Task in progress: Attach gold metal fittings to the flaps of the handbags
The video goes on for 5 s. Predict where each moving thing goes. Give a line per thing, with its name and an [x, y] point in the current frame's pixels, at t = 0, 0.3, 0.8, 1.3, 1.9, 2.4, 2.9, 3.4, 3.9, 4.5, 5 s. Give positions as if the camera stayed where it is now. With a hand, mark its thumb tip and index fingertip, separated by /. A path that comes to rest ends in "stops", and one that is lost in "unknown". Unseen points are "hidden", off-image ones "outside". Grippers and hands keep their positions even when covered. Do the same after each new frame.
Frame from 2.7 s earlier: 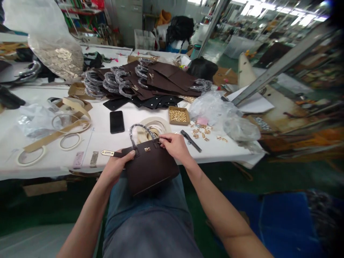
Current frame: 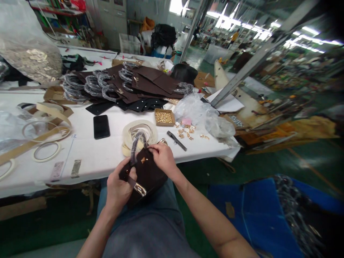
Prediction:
brown handbag panel with beige lining: [146, 174] [146, 174] [142, 177] [143, 176] [144, 178] [144, 179] [142, 179] [141, 179] [147, 180] [149, 180] [151, 185]
small gold metal fitting: [148, 148] [148, 147] [150, 152] [160, 148] [162, 151] [161, 152] [160, 153] [150, 157] [159, 155] [159, 156] [160, 159]
left hand: [133, 168]/[132, 158] [134, 168]/[133, 160] [131, 170]/[127, 163] [127, 168]/[124, 161] [130, 167]/[128, 160] [131, 166]/[128, 160] [129, 168]/[126, 161] [130, 167]/[127, 161] [134, 169]/[131, 161] [137, 169]/[134, 162] [138, 173]/[136, 166]
right hand: [151, 149]/[147, 148] [153, 148]/[148, 147] [153, 154]/[150, 153] [162, 150]/[161, 149] [164, 153]/[163, 151] [164, 152]/[162, 153] [162, 153]/[162, 154] [155, 159]/[151, 156] [160, 157]/[158, 152] [162, 158]/[157, 155] [164, 161]/[158, 158]

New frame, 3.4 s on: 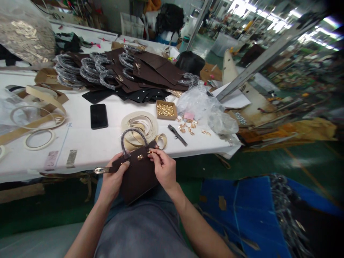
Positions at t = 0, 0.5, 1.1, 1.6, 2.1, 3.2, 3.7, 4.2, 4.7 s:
brown handbag panel with beige lining: [140, 173] [146, 174] [148, 174] [149, 178] [149, 179] hidden hidden [151, 171] [159, 189]
small gold metal fitting: [150, 151] [159, 149] [159, 150] [160, 153] hidden hidden hidden hidden hidden
left hand: [128, 160]/[125, 153] [133, 162]/[130, 154] [135, 163]/[133, 155] [137, 167]/[135, 159] [138, 167]/[136, 161] unknown
right hand: [155, 154]/[151, 150] [160, 151]/[159, 146] [162, 152]/[158, 149] [164, 156]/[159, 152] [162, 156]/[156, 155] unknown

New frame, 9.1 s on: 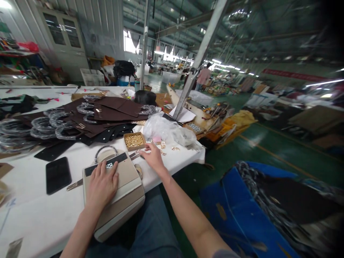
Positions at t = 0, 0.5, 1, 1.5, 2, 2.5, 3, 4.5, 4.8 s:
left hand: [117, 174]/[117, 162] [118, 174]/[118, 162] [119, 173]/[119, 161] [118, 173]/[119, 161] [118, 173]/[118, 161] [116, 174]/[117, 162] [116, 174]/[116, 162] [114, 175]/[115, 163] [112, 175]/[110, 163]
right hand: [141, 152]/[144, 145] [171, 148]/[170, 147] [156, 155]/[150, 154] [154, 154]/[153, 154] [156, 144]/[156, 144] [158, 147]/[158, 145] [157, 147]/[154, 145] [125, 168]/[124, 166] [112, 165]/[112, 158]

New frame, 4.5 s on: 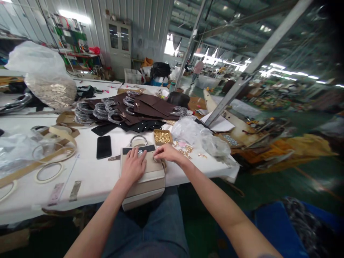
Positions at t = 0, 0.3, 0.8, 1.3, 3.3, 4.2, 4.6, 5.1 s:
brown handbag panel with beige lining: [143, 176] [144, 176] [139, 170] [142, 174] hidden [133, 154] [141, 172] [139, 173]
left hand: [145, 160]/[146, 151] [143, 160]/[143, 149] [135, 150]/[137, 142] [126, 152]/[123, 149] unknown
right hand: [155, 157]/[154, 155] [146, 151]/[146, 145] [142, 154]/[143, 152] [141, 155]/[141, 154] unknown

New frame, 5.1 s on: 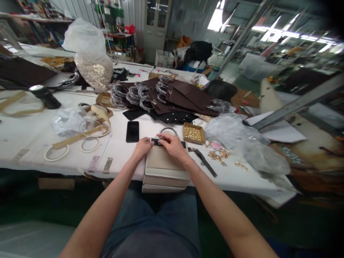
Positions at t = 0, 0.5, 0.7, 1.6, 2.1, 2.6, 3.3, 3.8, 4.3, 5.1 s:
left hand: [154, 143]/[153, 144] [153, 143]/[153, 145] [154, 144]/[152, 145] [153, 143]/[152, 145] [154, 142]/[152, 144] [155, 143]/[152, 145] [155, 143]/[151, 145] [156, 142]/[152, 144] [156, 143]/[152, 145] [153, 141]/[151, 135]
right hand: [161, 140]/[157, 137] [155, 142]/[154, 142] [156, 142]/[153, 140] [155, 145]/[153, 143] [156, 146]/[155, 139] [156, 145]/[153, 146] [156, 146]/[153, 143] [156, 145]/[153, 144] [155, 145]/[153, 145] [183, 156]/[188, 154]

